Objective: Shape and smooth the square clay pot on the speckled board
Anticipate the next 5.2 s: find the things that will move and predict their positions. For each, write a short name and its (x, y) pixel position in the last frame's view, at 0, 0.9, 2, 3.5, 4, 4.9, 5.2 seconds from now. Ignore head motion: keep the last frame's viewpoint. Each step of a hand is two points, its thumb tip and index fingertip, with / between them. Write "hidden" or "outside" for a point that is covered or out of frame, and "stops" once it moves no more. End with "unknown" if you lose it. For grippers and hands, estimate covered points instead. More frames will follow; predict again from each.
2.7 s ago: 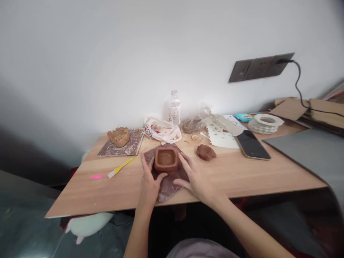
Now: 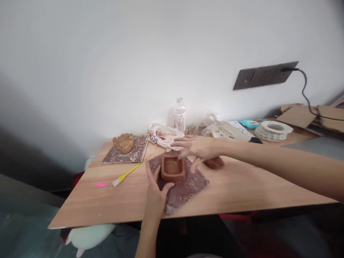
right hand: (190, 173)/(178, 160) (186, 171)/(178, 162) (207, 147)/(198, 144) (178, 157)/(167, 156) (181, 160)/(178, 165) (189, 158)/(177, 155) (188, 159)/(177, 156)

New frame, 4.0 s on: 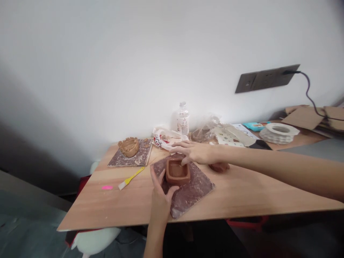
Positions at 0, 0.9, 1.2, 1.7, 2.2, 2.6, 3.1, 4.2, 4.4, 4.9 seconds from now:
right hand: (186, 162)/(184, 168) (194, 161)/(182, 158) (193, 162)/(182, 158) (200, 168)/(186, 159) (202, 188)/(187, 168) (197, 200)/(189, 180) (211, 148)/(205, 148) (198, 195)/(187, 169) (197, 193)/(187, 167) (202, 187)/(191, 173)

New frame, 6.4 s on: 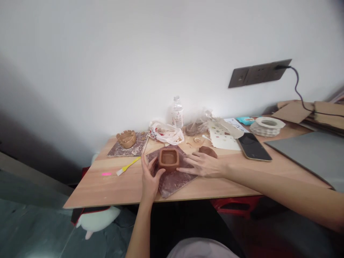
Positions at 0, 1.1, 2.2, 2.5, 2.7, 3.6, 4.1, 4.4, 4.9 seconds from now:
right hand: (191, 167)/(176, 168) (193, 163)/(177, 167) (191, 163)/(175, 168) (190, 164)/(173, 167) (189, 165)/(172, 166) (189, 166)/(171, 168) (195, 156)/(179, 154) (209, 137)/(199, 139) (201, 143)/(196, 142)

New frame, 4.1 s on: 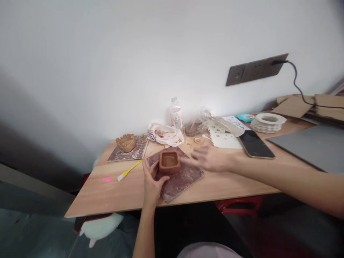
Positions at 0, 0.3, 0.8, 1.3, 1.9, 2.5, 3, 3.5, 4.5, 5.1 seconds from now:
left hand: (168, 175)/(143, 158) (167, 174)/(142, 158) (167, 175)/(142, 159) (162, 170)/(141, 159) (150, 167)/(137, 160) (150, 167)/(138, 160) stops
right hand: (196, 157)/(180, 155) (210, 136)/(200, 139) (202, 143)/(197, 142) (199, 142)/(189, 141) (181, 170)/(167, 171) (192, 168)/(178, 172) (201, 142)/(197, 141) unknown

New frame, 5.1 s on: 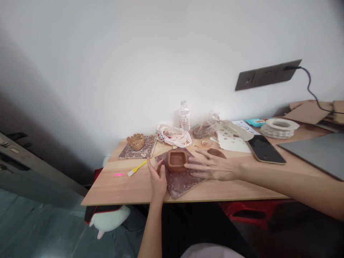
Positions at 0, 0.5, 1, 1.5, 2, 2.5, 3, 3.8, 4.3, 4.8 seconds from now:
left hand: (162, 165)/(148, 157) (162, 165)/(148, 157) (162, 164)/(148, 157) (163, 164)/(148, 157) (163, 164)/(148, 157) (163, 164)/(148, 157) (163, 164)/(148, 156) (141, 172)/(148, 161) stops
right hand: (203, 172)/(190, 174) (207, 144)/(204, 143) (210, 142)/(201, 140) (202, 165)/(186, 171) (200, 163)/(185, 171) (203, 177)/(190, 162) (175, 185)/(184, 170) (190, 185)/(183, 171) (195, 177)/(182, 171) (196, 179)/(183, 171)

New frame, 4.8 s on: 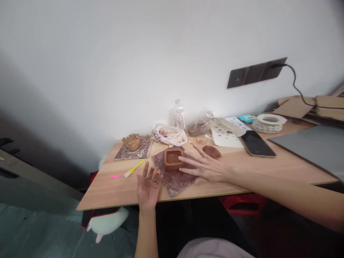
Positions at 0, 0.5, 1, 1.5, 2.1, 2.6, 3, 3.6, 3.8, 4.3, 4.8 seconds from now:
left hand: (137, 172)/(146, 163) (136, 173)/(146, 164) (138, 172)/(146, 164) (137, 172)/(145, 163) (138, 172)/(146, 163) (137, 172)/(145, 163) (137, 172)/(145, 163) (138, 172)/(145, 162) (146, 170)/(149, 162) (160, 171)/(149, 162) (162, 171)/(149, 163)
right hand: (192, 177)/(179, 170) (188, 181)/(177, 164) (181, 183)/(172, 163) (187, 181)/(183, 160) (172, 186)/(171, 162) (163, 184)/(164, 162) (172, 188)/(165, 168) (206, 140)/(200, 141) (204, 141)/(199, 142) (206, 141)/(199, 142) (187, 165)/(175, 162)

